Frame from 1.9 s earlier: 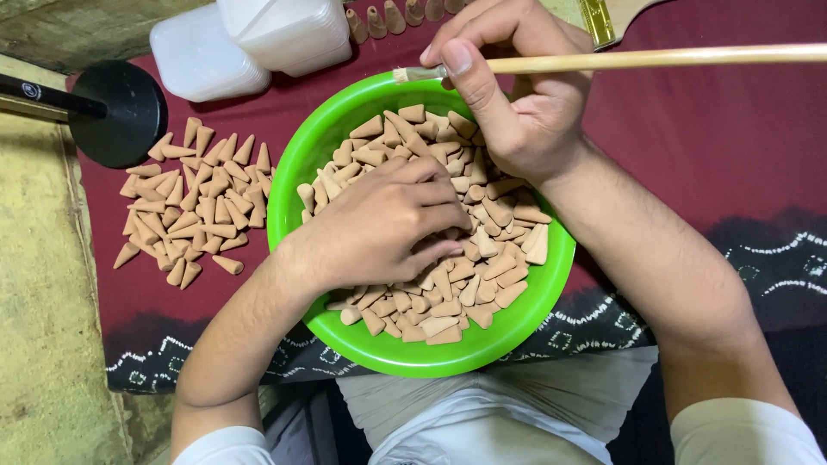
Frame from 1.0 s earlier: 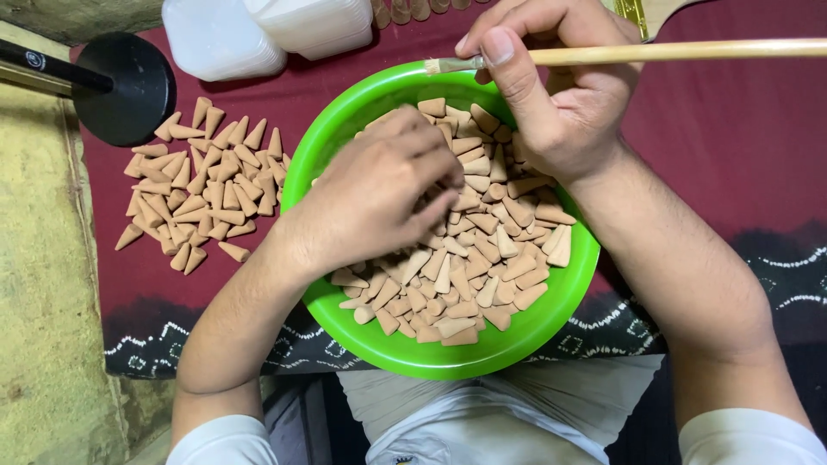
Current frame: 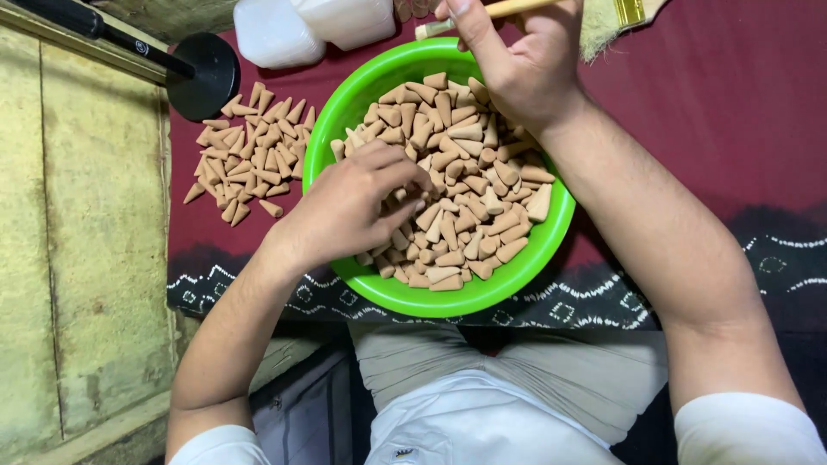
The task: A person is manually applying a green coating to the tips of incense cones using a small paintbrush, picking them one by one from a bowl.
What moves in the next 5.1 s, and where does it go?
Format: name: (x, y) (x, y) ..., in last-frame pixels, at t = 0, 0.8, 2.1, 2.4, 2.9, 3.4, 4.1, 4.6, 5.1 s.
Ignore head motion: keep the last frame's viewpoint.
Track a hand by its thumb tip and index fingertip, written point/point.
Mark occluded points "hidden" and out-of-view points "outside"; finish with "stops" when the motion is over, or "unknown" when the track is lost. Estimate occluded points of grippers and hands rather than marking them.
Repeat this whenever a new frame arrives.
thin wooden-handled paintbrush: (530, 3) (497, 17) (494, 52) (506, 35) (510, 36) (508, 37) (523, 28) (520, 35) (519, 45)
tan incense cone: hidden hidden (399, 57) (400, 61) (397, 60) (393, 61) (385, 58) stops
left hand: (421, 207)/(426, 189) (444, 200)/(456, 186) (398, 54)/(404, 28) (399, 59)/(407, 33) (397, 59)/(404, 33) (397, 62)/(401, 33) (393, 67)/(394, 43) (393, 73)/(388, 51) (397, 77)/(385, 56)
right hand: outside/(439, 14) (456, 5)/(463, 43) (407, 40)/(429, 38) (421, 40)/(441, 44) (415, 49)/(434, 58) (418, 47)/(428, 52) (436, 39)/(438, 51) (435, 41)/(435, 49) (437, 51)/(434, 60)

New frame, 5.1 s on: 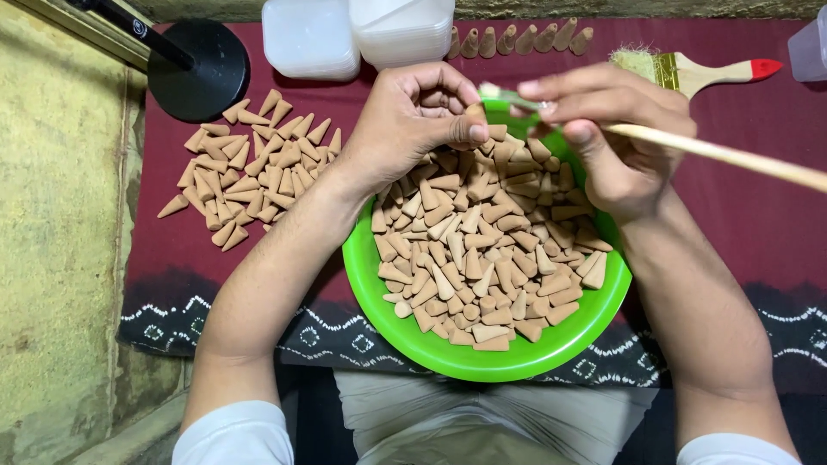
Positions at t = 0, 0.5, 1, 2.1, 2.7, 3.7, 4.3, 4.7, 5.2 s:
thin wooden-handled paintbrush: (656, 137) (650, 145) (669, 148) (664, 96) (659, 128) (661, 137) (659, 95) (662, 115) (663, 108)
tan incense cone: (476, 115) (476, 116) (476, 121) (479, 121) (477, 121) (484, 125) (493, 147) (481, 130) (483, 130)
left hand: (491, 133)/(478, 107) (489, 134)/(478, 107) (488, 138)/(478, 109) (480, 129)/(492, 98) (476, 127)/(487, 58) (486, 131)/(494, 110) (492, 142)/(492, 135) (491, 132)/(489, 129) (494, 135)/(486, 128)
right hand: (558, 122)/(543, 126) (558, 126)/(541, 129) (555, 127)/(538, 130) (583, 104)/(564, 117) (565, 113)/(546, 122) (569, 122)/(550, 125) (579, 116)/(560, 129) (573, 121)/(553, 128) (576, 122)/(555, 124)

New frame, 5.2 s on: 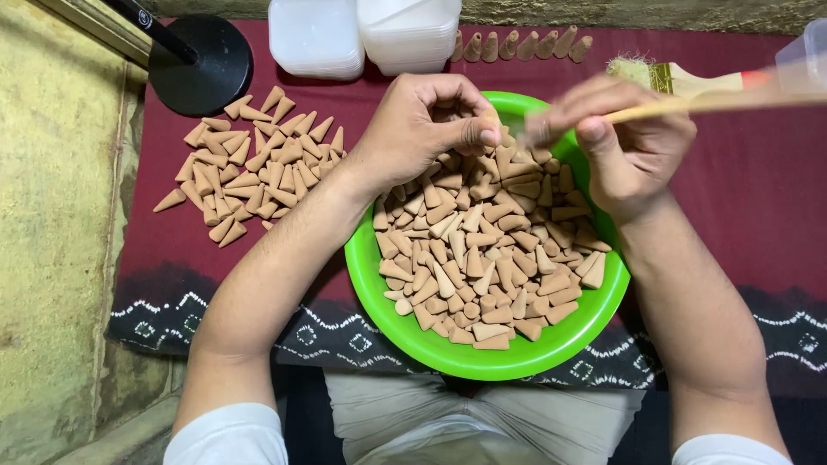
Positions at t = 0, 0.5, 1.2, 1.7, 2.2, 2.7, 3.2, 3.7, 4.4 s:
thin wooden-handled paintbrush: (669, 107) (670, 93) (663, 115) (668, 107) (667, 112) (653, 128) (655, 177) stops
tan incense cone: (492, 127) (500, 130) (493, 127) (498, 122) (496, 118) (485, 112) (482, 113) (485, 113) (486, 119)
left hand: (503, 132)/(496, 126) (501, 141)/(498, 119) (496, 129)/(511, 103) (498, 132)/(514, 95) (495, 122)/(514, 104) (500, 132)/(498, 102) (495, 128)/(483, 102) (496, 132)/(498, 97) (487, 127)/(514, 70)
right hand: (585, 119)/(563, 123) (592, 109)/(569, 119) (583, 123)/(560, 123) (613, 103)/(584, 110) (597, 111)/(576, 113) (572, 118)/(561, 114) (563, 124)/(569, 143) (568, 135)/(547, 157) (567, 127)/(557, 137)

